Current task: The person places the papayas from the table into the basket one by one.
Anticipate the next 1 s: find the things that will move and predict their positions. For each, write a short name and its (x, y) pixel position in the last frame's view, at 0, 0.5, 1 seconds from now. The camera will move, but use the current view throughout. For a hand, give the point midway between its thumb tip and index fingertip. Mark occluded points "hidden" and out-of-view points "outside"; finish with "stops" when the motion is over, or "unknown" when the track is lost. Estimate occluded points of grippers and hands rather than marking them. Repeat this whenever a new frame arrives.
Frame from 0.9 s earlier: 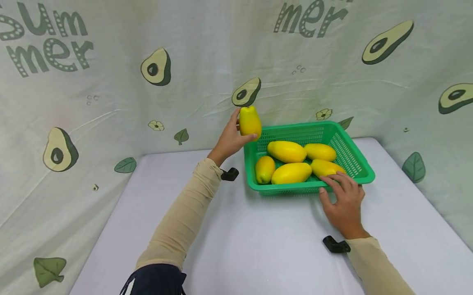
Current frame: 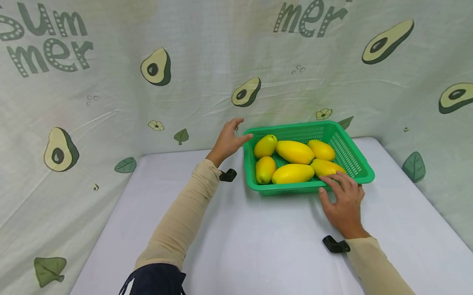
left hand: (249, 126) (245, 131) (237, 137)

